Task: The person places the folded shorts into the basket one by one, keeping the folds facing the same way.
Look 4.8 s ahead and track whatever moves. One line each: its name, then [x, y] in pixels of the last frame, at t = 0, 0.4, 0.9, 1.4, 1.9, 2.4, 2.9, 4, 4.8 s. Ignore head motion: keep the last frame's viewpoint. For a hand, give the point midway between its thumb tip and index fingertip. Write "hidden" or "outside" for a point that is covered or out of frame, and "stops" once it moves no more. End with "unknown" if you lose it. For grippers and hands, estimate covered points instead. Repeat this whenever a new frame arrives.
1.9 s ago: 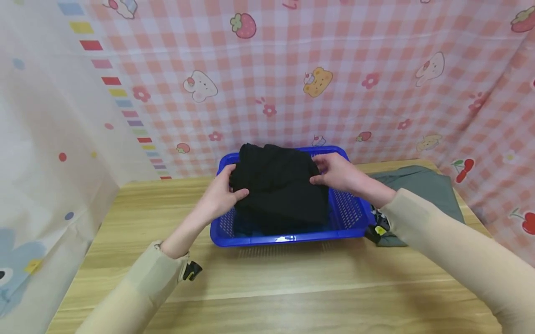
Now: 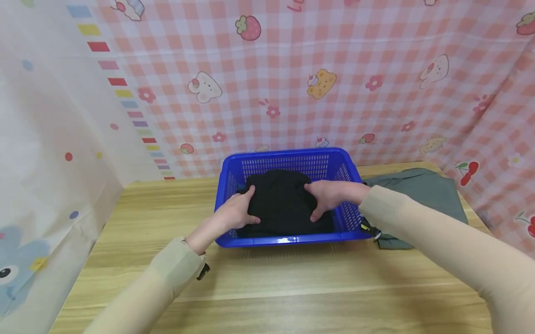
left hand: [256, 200] [257, 201] [257, 197] [266, 193] [286, 206] [310, 214] [331, 221] [387, 246] [405, 250]
right hand: [304, 199] [304, 202] [306, 196] [311, 192] [325, 204] [340, 211] [359, 211] [416, 205] [433, 205]

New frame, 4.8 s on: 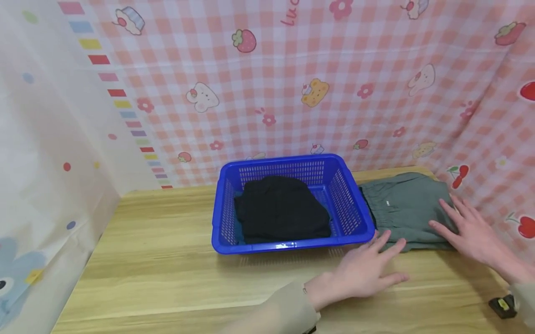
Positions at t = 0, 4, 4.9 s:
green folded shorts: [410, 211] [424, 266] [391, 288]
left hand: [400, 252] [380, 245] [352, 266]
right hand: [426, 207] [434, 254] [401, 273]

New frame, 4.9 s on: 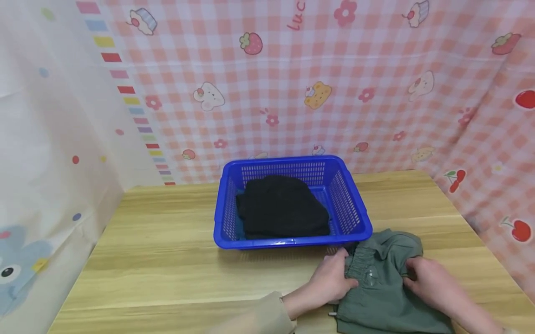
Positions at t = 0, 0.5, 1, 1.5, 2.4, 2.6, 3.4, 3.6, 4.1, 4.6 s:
green folded shorts: [387, 283] [355, 288] [317, 291] [300, 291] [302, 291] [303, 287] [301, 249] [300, 243] [299, 237] [293, 221]
left hand: [349, 265] [317, 269] [286, 271] [272, 270] [267, 274] [264, 273] [252, 234] [252, 228] [251, 224] [243, 210]
right hand: [397, 273] [367, 277] [334, 279] [315, 278] [332, 280] [336, 282] [338, 229] [338, 225] [338, 219] [330, 202]

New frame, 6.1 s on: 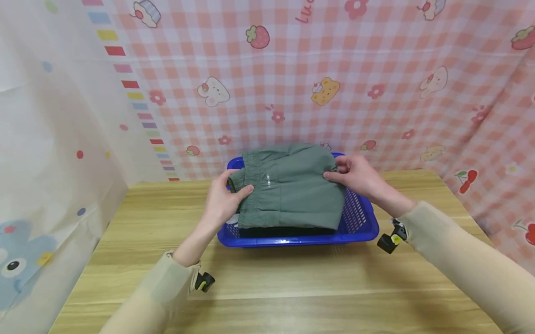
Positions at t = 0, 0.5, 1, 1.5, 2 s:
green folded shorts: [291, 187] [292, 192] [291, 200] [291, 201] hidden
left hand: [247, 178] [252, 180] [252, 189] [258, 198] unknown
right hand: [323, 175] [323, 179] [318, 187] [319, 191] unknown

